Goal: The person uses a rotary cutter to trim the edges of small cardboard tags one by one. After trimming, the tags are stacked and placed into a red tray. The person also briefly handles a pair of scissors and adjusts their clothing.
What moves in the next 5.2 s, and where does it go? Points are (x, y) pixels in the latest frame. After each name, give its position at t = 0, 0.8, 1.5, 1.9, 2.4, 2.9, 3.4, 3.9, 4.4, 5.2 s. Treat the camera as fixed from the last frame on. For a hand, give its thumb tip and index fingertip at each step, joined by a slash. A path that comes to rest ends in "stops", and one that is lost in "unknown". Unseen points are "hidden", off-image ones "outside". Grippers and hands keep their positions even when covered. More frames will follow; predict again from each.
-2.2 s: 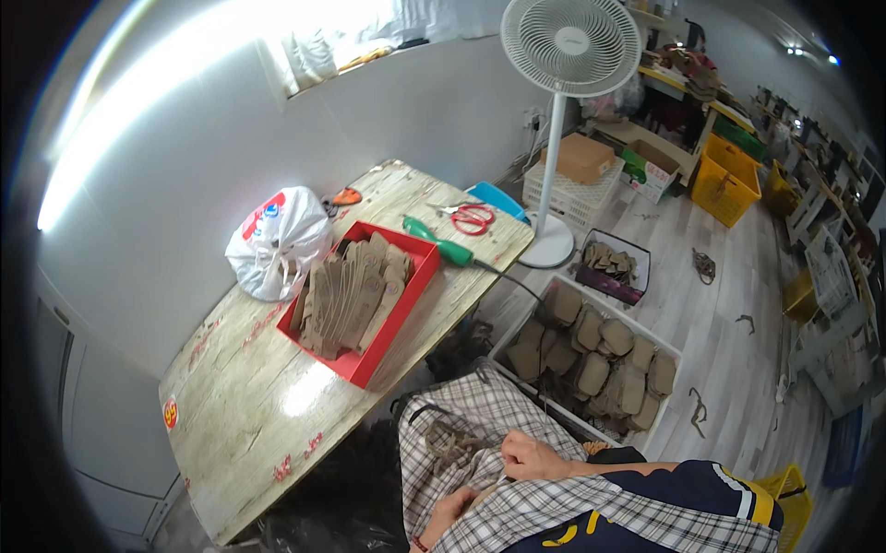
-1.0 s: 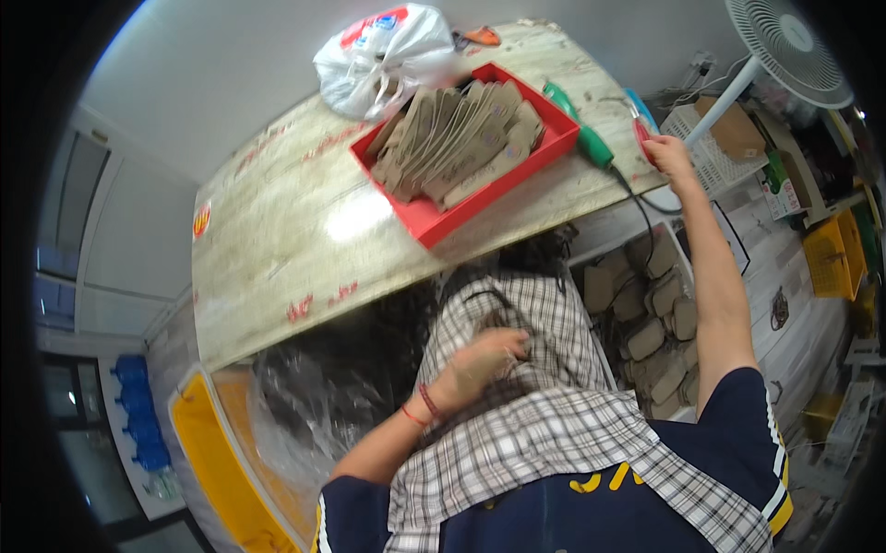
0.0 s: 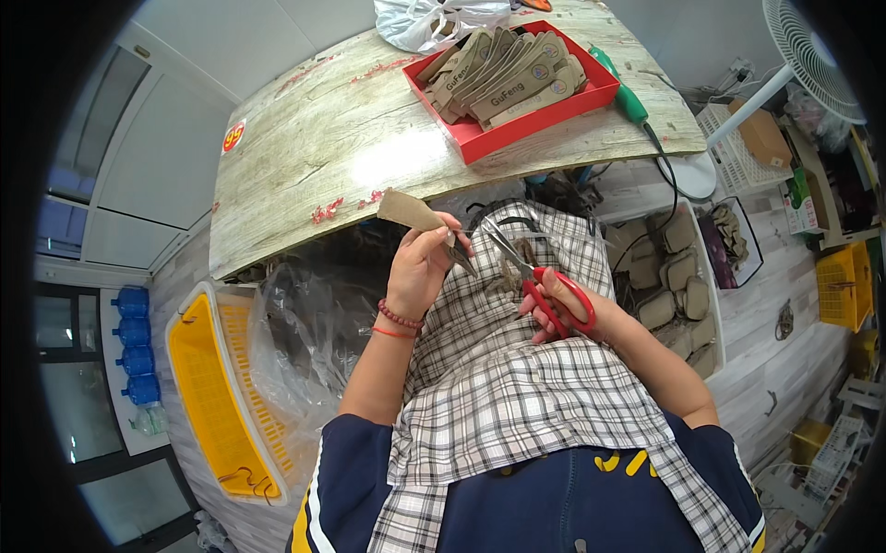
red-handled scissors: (540, 283) (589, 287) (664, 101) stops
red tray of tags: (511, 88) (511, 88) (509, 92) (494, 128) (538, 200) (660, 252) (709, 319) (708, 358) (703, 351) (696, 346)
tied bundle of tan tags: (422, 224) (454, 101) (443, 117) hidden hidden hidden hidden hidden hidden hidden
left hand: (441, 229)/(455, 224) (439, 91)/(412, 80) (445, 148)/(443, 134) (407, 196)/(413, 168) (396, 257)/(411, 213) (517, 202)/(547, 176) (649, 233)/(662, 221) (604, 227)/(621, 226) (597, 242)/(611, 244) (594, 231)/(608, 224)
right hand: (549, 267)/(528, 314) (575, 287)/(580, 301) (665, 115)/(677, 114) (584, 124)/(596, 133) (614, 217)/(608, 215) (687, 327)/(688, 316) (687, 393)/(696, 378) (670, 415)/(676, 409) (662, 395)/(669, 393) (663, 392)/(663, 392)

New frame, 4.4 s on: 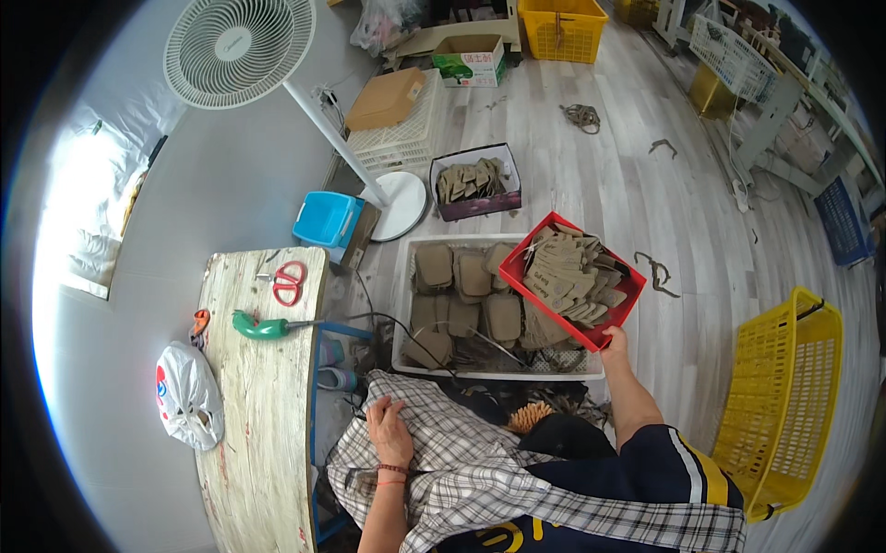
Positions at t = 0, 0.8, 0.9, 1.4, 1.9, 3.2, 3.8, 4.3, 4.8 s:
purple box with white interior: (475, 181) (475, 181) (475, 181) (475, 181) (475, 181) (475, 181) (479, 184) (473, 199) (472, 167)
large stack of tan tags: (471, 180) (471, 180) (471, 180) (471, 180) (471, 180) (471, 180) (472, 185) (470, 202) (470, 168)
left hand: (394, 419)/(401, 406) (384, 417)/(382, 400) (376, 417)/(371, 401) (366, 457)/(354, 445) (383, 474)/(383, 466) (325, 430)/(293, 400) (324, 440)/(293, 412) (327, 437)/(293, 409) (323, 431)/(298, 404)
right hand: (605, 331)/(607, 318) (605, 322)/(606, 320) (610, 321)/(610, 321) (639, 326)/(640, 333) (629, 337)/(633, 334) (463, 212)/(470, 221) (470, 207)/(471, 210) (483, 230)/(481, 231) (484, 200)/(482, 199)

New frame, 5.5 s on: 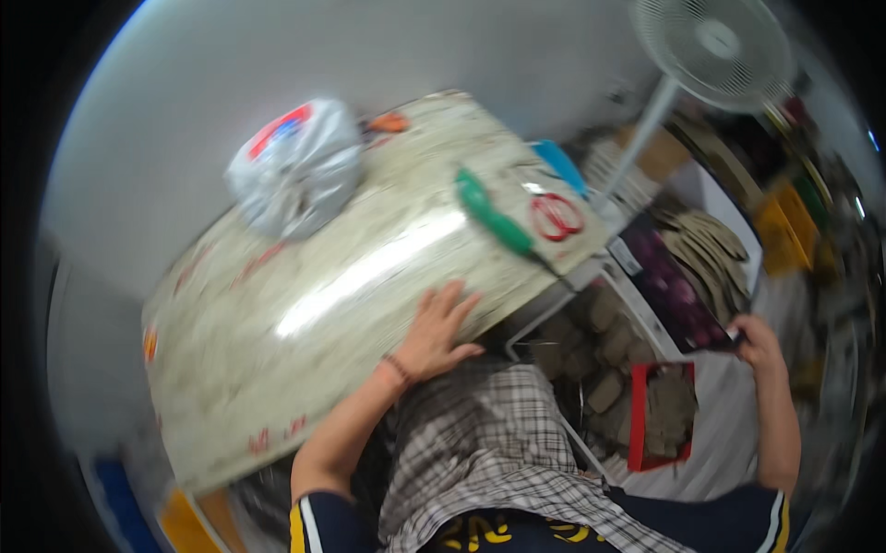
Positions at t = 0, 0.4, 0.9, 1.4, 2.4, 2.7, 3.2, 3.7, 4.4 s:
purple box with white interior: (688, 263) (514, 240) (223, 411) (176, 428) (180, 419) stops
large stack of tan tags: (702, 259) (534, 256) (240, 411) (171, 413) (185, 395) (176, 398) (173, 390) (141, 397) (184, 317)
left hand: (478, 351)/(477, 295) (383, 387)/(396, 363) (259, 479)/(255, 481) (231, 399)/(223, 397) (170, 407)/(186, 405) (168, 404)/(181, 397) (165, 402)/(178, 391) (123, 395)/(136, 380) (162, 279)/(184, 265)
right hand: (728, 328)/(723, 316) (643, 309)/(625, 279) (293, 316)/(283, 309) (189, 327)/(195, 321) (183, 378)/(215, 358) (173, 380)/(194, 378) (165, 378)/(181, 375) (129, 367)/(142, 375) (193, 243)/(217, 247)

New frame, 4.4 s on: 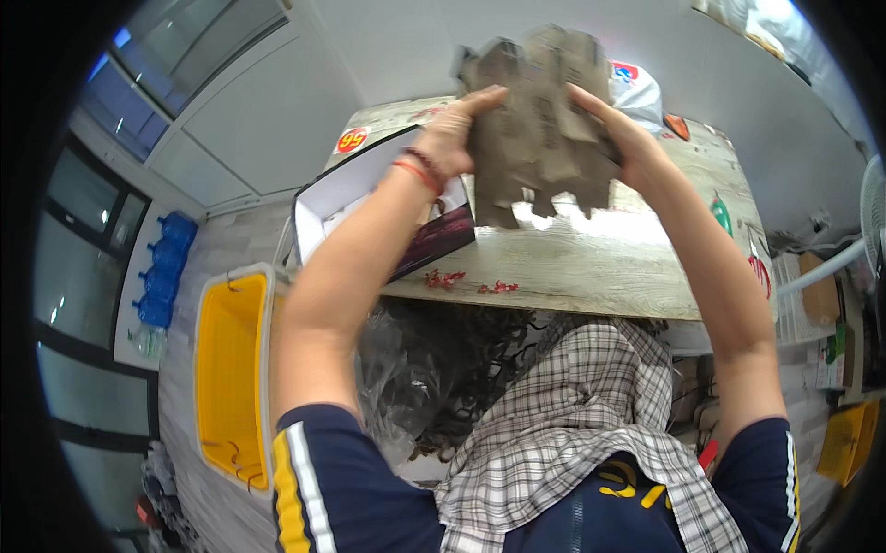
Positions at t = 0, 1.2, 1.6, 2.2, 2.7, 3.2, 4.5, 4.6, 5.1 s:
large stack of tan tags: (540, 127) (598, 224) stops
small bunch of tan and black tags: hidden (411, 205) (415, 198) (367, 196) (493, 135) (580, 187) (561, 190) stops
single tan GuFeng tag: hidden hidden hidden (405, 209) (405, 209) (405, 209) (445, 241) (437, 226) (523, 265)
green electric cutter: (721, 216) (721, 216) (721, 216) (721, 216) (721, 216) (721, 216) (735, 224) (735, 231) (717, 344)
left hand: (503, 87)/(516, 96) (426, 187)/(391, 206) (424, 215)/(372, 195) (376, 200)/(377, 197) (504, 139)/(507, 140) (565, 185)/(520, 148) (419, 227)/(421, 224) (417, 223)/(412, 215) (424, 160)/(416, 155)
right hand: (571, 89)/(560, 108) (686, 252)/(704, 249) (683, 255)/(695, 255) (685, 257)/(694, 256) (683, 256)/(691, 255) (685, 257)/(691, 257) (708, 235)/(728, 232) (708, 238)/(723, 241) (680, 312)/(675, 321)

